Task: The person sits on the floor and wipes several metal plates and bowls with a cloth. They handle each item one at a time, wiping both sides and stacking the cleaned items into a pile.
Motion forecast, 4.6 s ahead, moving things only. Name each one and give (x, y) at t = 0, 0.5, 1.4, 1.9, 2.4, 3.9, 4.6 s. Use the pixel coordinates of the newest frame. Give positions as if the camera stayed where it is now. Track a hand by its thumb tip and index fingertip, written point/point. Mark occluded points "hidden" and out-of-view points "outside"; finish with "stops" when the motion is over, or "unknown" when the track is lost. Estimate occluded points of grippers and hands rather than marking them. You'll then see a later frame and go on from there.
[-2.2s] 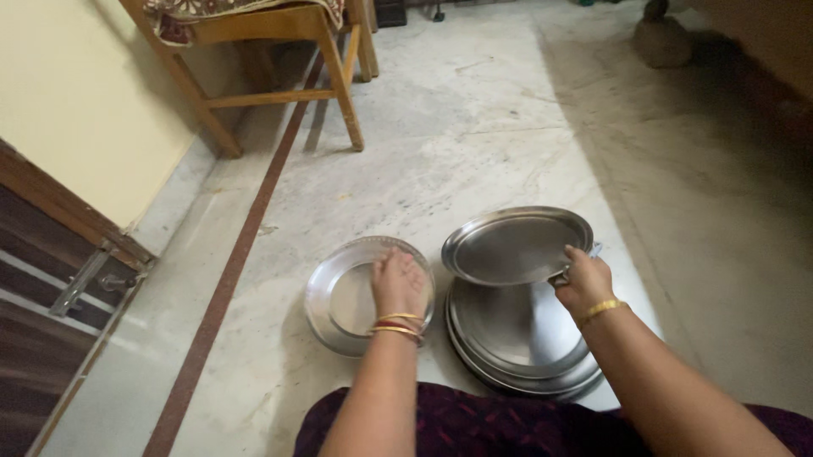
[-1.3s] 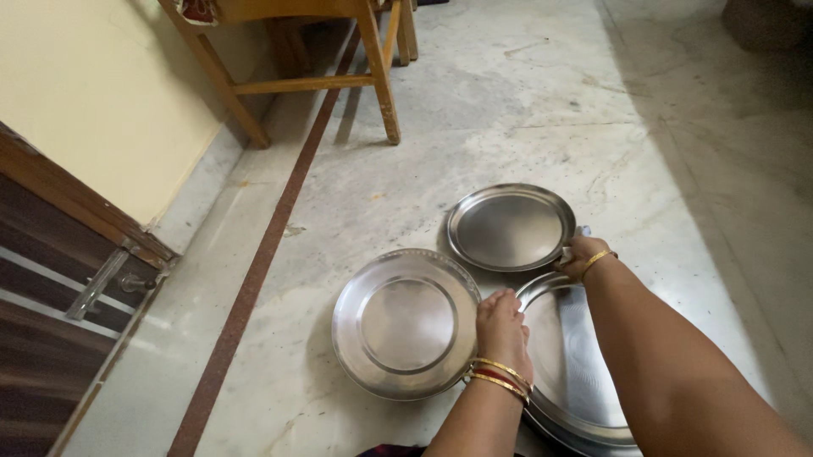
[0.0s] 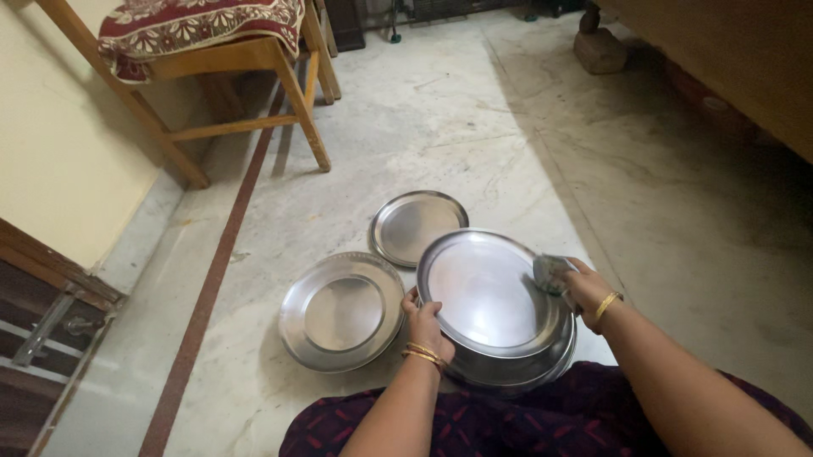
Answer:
small pale printed cloth: (550, 273) (483, 290) (439, 298) (520, 232) (454, 313) (488, 290) (581, 230)
small steel plate: (489, 292) (488, 278) (490, 270) (505, 282) (488, 270) (535, 296) (554, 309)
left hand: (439, 303)/(419, 284) (417, 290)/(434, 273) (405, 267)/(446, 272) (438, 269)/(451, 252) (417, 267)/(448, 266) (478, 283)/(483, 255) (520, 300)/(522, 261)
right hand: (563, 277)/(551, 258) (492, 323)/(488, 277) (457, 343)/(437, 305) (539, 261)/(537, 239) (466, 327)/(454, 283) (489, 287)/(505, 238) (574, 240)/(614, 210)

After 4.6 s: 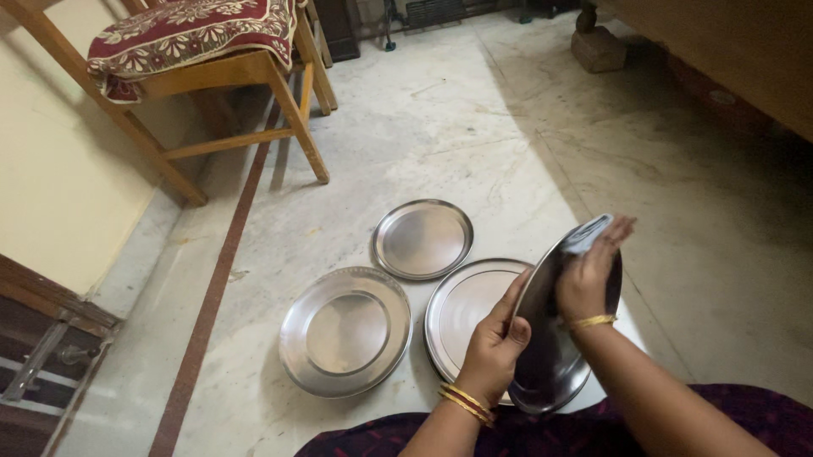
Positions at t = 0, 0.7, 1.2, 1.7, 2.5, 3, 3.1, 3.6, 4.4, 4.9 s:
small pale printed cloth: (588, 235) (464, 344) (635, 215) (476, 311) (469, 336) (563, 286) (590, 261) (523, 299) (581, 250) (578, 249)
small steel plate: (565, 320) (472, 280) (513, 263) (481, 275) (457, 272) (550, 325) (563, 309) (520, 320) (549, 297) (554, 262)
left hand: (530, 318)/(529, 273) (387, 278)/(417, 261) (410, 284)/(428, 271) (426, 282)/(449, 266) (413, 289)/(420, 276) (558, 353)/(558, 346) (557, 360)/(561, 346) (541, 332)/(530, 322) (543, 337)/(515, 340) (557, 335)/(530, 344)
right hand: (581, 246)/(622, 212) (481, 343)/(464, 314) (621, 234)/(603, 232) (478, 332)/(480, 278) (473, 349)/(460, 292) (578, 249)/(560, 228) (607, 227)/(580, 219) (535, 267)/(532, 252) (601, 230)/(575, 225) (537, 290)/(514, 289)

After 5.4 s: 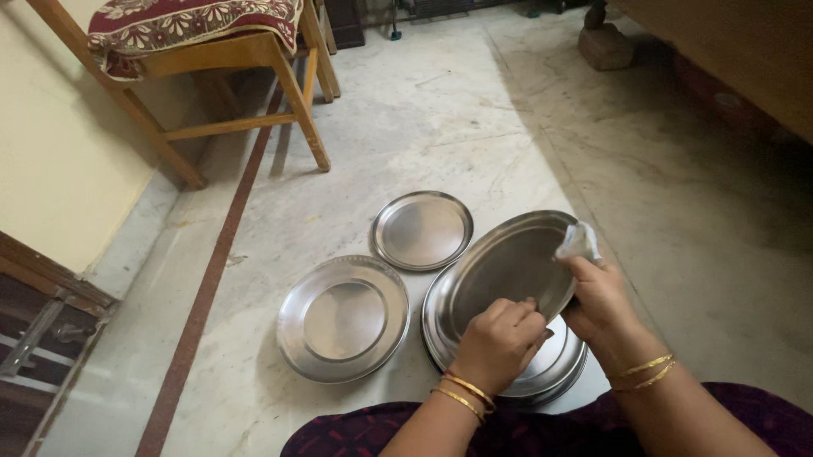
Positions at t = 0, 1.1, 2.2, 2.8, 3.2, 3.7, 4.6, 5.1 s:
small pale printed cloth: (578, 242) (475, 309) (472, 309) (569, 252) (542, 236) (481, 229) (482, 250) (563, 295)
small steel plate: (513, 273) (494, 263) (454, 260) (492, 275) (476, 233) (430, 227) (410, 230) (410, 230)
large steel plate: (506, 338) (506, 338) (506, 338) (506, 338) (506, 338) (506, 338) (459, 298) (513, 355)
left hand: (550, 336)/(535, 329) (431, 270)/(421, 243) (378, 268)/(397, 248) (417, 273)/(423, 262) (437, 276)/(431, 278) (425, 274)/(429, 273) (448, 315)/(424, 322) (424, 346)/(416, 344)
right hand: (562, 253)/(556, 241) (475, 333)/(466, 289) (473, 326)/(461, 290) (567, 263)/(559, 262) (535, 244)/(538, 245) (477, 235)/(484, 240) (486, 239)/(482, 245) (579, 288)/(567, 284)

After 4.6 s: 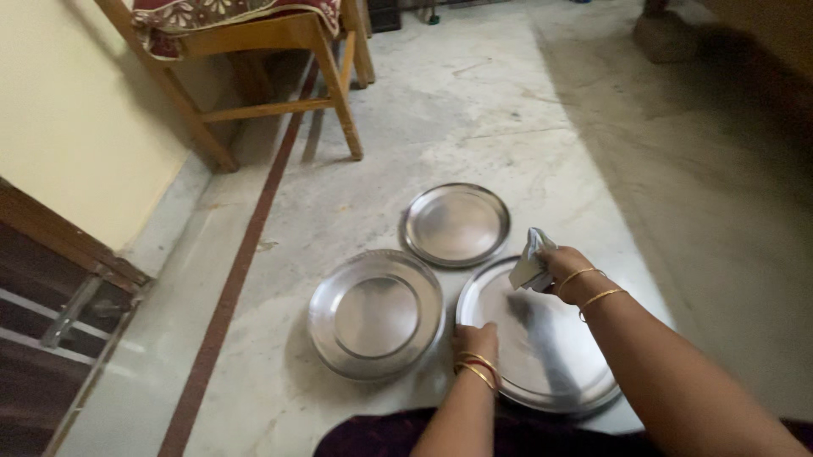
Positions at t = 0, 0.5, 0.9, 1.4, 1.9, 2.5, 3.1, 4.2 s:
small pale printed cloth: (532, 261) (626, 321) (616, 320) (551, 371) (569, 258) (585, 235) (499, 327) (509, 346)
large steel plate: (540, 334) (536, 335) (536, 335) (552, 297) (607, 345) (564, 306) (514, 282) (529, 284)
left hand: (491, 328)/(464, 332) (462, 358)/(453, 354) (473, 344)/(459, 330) (467, 308)/(475, 287) (506, 315)/(529, 304) (465, 290)/(504, 276) (420, 288)/(456, 271) (432, 290)/(473, 269)
right hand: (538, 251)/(532, 256) (647, 315)/(631, 309) (629, 320)/(614, 299) (563, 369)/(549, 339) (550, 275)/(577, 230) (565, 249)/(599, 211) (510, 371)/(486, 323) (523, 355)/(502, 325)

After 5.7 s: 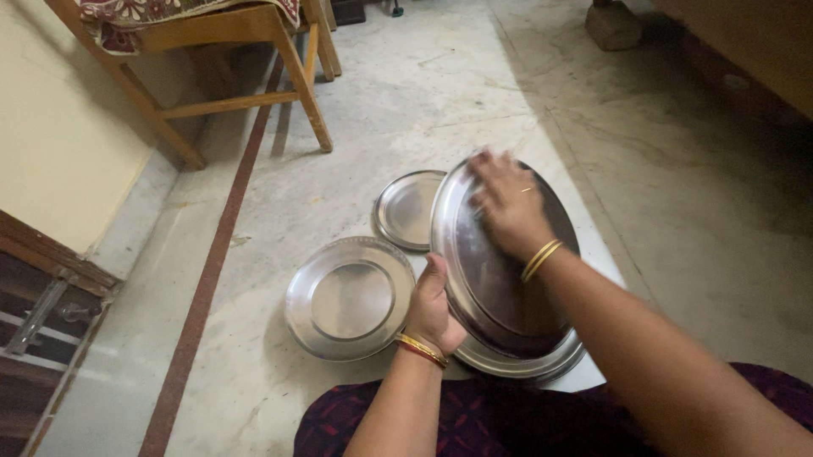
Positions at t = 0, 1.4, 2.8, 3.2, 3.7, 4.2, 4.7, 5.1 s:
small pale printed cloth: (479, 193) hidden (614, 242) (580, 250) (577, 270) (535, 263) (412, 319) (428, 299)
large steel plate: (506, 258) (521, 237) (557, 215) (545, 203) stops
left hand: (430, 250)/(474, 235) (534, 301)/(537, 259) (465, 269)/(469, 270) (464, 276)/(463, 278) (466, 309)/(431, 310) (420, 265)/(398, 265) (342, 254)/(331, 248) (337, 241)/(334, 236)
right hand: (481, 196)/(478, 162) (544, 266)/(498, 265) (596, 229)/(605, 229) (599, 231)/(593, 226) (569, 273)/(578, 273) (537, 268)/(534, 251) (399, 306)/(414, 311) (418, 285)/(432, 289)

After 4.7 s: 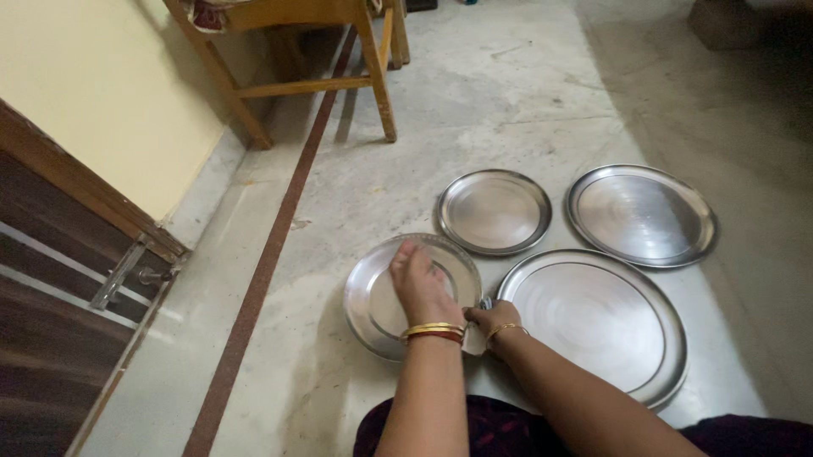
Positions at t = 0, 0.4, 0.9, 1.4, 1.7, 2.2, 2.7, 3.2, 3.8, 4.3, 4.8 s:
small pale printed cloth: (478, 326) (498, 308) (509, 303) (554, 235) (540, 237) (505, 244) (488, 269) (523, 247) (528, 238) (499, 246) (502, 261)
deep steel plate with patterned rim: (413, 297) (430, 286) (434, 283) (509, 197) (494, 198) (482, 185) stops
flat-rimmed steel plate: hidden hidden (420, 286) (420, 286) (420, 286) (420, 286) (426, 289) (462, 223) (489, 208) stops
round steel lid with centre ring: hidden hidden hidden hidden hidden hidden hidden (419, 281) (419, 281) (419, 281) (424, 250)
left hand: (424, 252)/(411, 244) (422, 238)/(415, 231) (423, 248)/(417, 239) (429, 248)/(421, 242) (440, 246)/(431, 242) (448, 246)/(442, 242) (449, 248)/(444, 244) (450, 244)/(445, 241) (461, 246)/(456, 241) stops
right hand: (465, 311)/(480, 318) (489, 291)/(502, 297) (500, 286)/(504, 292) (560, 221)/(568, 226) (544, 220)/(555, 228) (489, 235)/(496, 242) (476, 271)/(488, 261) (514, 232)/(520, 233) (532, 216)/(543, 222) (489, 231)/(496, 233) (485, 239)/(483, 239)

